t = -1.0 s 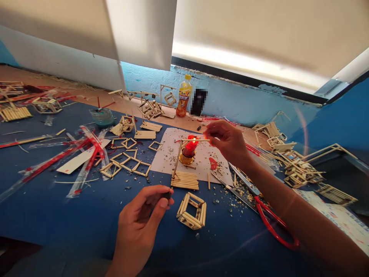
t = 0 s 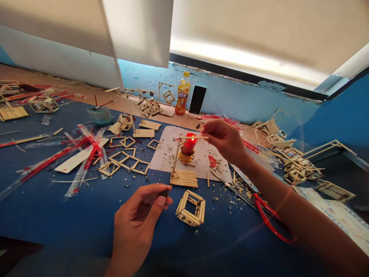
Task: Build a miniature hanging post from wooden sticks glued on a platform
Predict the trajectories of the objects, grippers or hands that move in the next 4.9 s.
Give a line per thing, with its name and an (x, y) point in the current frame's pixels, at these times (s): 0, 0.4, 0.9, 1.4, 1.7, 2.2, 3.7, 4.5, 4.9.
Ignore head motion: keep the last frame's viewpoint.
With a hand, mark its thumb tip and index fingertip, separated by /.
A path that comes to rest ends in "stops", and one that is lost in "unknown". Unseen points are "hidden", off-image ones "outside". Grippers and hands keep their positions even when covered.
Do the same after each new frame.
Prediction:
translucent glue stick: (200, 138) (201, 137) (265, 128) (238, 223) (236, 222) (235, 224) (225, 227) (225, 211) (312, 156)
small black cylindrical piece: (164, 194) (164, 194) (169, 215) (210, 216) (214, 220) (218, 224) (214, 225) (212, 249) (174, 201)
left hand: (164, 194)/(164, 189) (164, 194)/(165, 190) (168, 209)/(171, 204) (210, 215)/(210, 209) (214, 216)/(217, 212) (214, 221)/(217, 217) (205, 220)/(226, 229) (200, 234)/(216, 247) (165, 197)/(167, 198)
right hand: (202, 136)/(203, 129) (202, 138)/(202, 130) (264, 130)/(274, 123) (251, 221)/(256, 213) (250, 220)/(251, 212) (247, 221)/(252, 213) (242, 253)/(239, 256) (239, 251)/(239, 251) (302, 169)/(314, 157)

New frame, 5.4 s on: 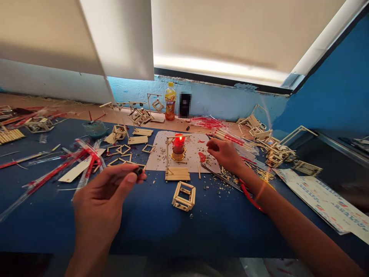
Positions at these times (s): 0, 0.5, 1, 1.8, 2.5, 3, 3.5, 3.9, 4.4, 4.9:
small black cylindrical piece: (139, 172) (159, 191) (177, 199) (184, 203) (191, 206) (190, 208) (185, 208) (197, 196) (203, 200) (210, 207)
wooden stick cube frame: (184, 196) (184, 196) (204, 190) (214, 193) (214, 203) (212, 204) (211, 201) (210, 208) (222, 223) (234, 233)
left hand: (137, 169)/(132, 165) (155, 191)/(155, 187) (173, 197)/(177, 196) (184, 197)/(185, 198) (187, 199)/(191, 198) (186, 200)/(189, 199) (182, 203)/(184, 202) (192, 198)/(197, 192) (197, 201)/(205, 195) (206, 206)/(213, 202)
right hand: (208, 147)/(207, 146) (186, 216)/(189, 174) (215, 192)/(205, 176) (205, 207)/(231, 174) (206, 215)/(233, 194) (202, 222)/(228, 188) (205, 214)/(236, 192) (205, 222)/(222, 199) (213, 258)/(231, 209) (253, 275)/(237, 209)

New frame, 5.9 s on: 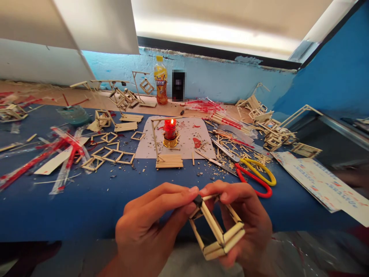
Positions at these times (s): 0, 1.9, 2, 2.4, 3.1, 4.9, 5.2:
small black cylindrical piece: (198, 201) hidden hidden hidden hidden hidden (216, 235)
wooden stick cube frame: (217, 226) (199, 220) (199, 221) (201, 224) (200, 221) hidden (191, 211)
left hand: (195, 200)/(206, 201) (194, 205)/(200, 197) (193, 206)/(199, 199) (195, 207)/(201, 202) (190, 204)/(194, 203) unknown

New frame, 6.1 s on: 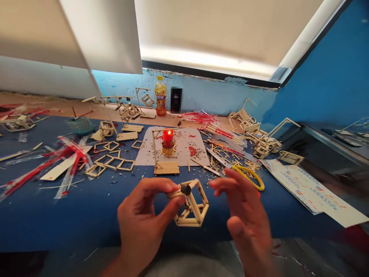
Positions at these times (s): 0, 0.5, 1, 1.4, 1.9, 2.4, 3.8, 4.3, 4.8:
small black cylindrical piece: (186, 189) (179, 194) (181, 199) (180, 199) (214, 176) (201, 175) (208, 181) (193, 166) (200, 178)
wooden stick cube frame: (190, 204) (193, 225) (189, 227) (188, 226) (203, 197) (194, 190) (195, 186) (186, 178) (189, 180)
left hand: (180, 192)/(172, 192) (189, 200)/(184, 178) (178, 205)/(184, 195) (178, 201)/(183, 192) (173, 189)/(167, 158) (193, 202)/(184, 175) (182, 187)/(192, 180) (183, 186)/(182, 172) (187, 190)/(190, 185)
right hand: (230, 223)/(229, 172) (209, 248)/(214, 181) (203, 260)/(223, 201) (197, 261)/(220, 196) (205, 217)/(219, 175) (196, 199)/(205, 167) unknown

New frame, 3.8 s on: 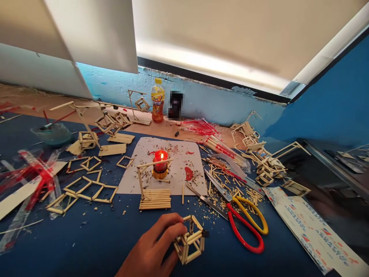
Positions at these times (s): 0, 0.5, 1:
small black cylindrical piece: (206, 233) (188, 202) (196, 223)
wooden stick cube frame: (189, 239) (179, 220) (183, 226)
left hand: (173, 238)/(186, 232) (174, 231)/(175, 213) (179, 240)/(183, 235)

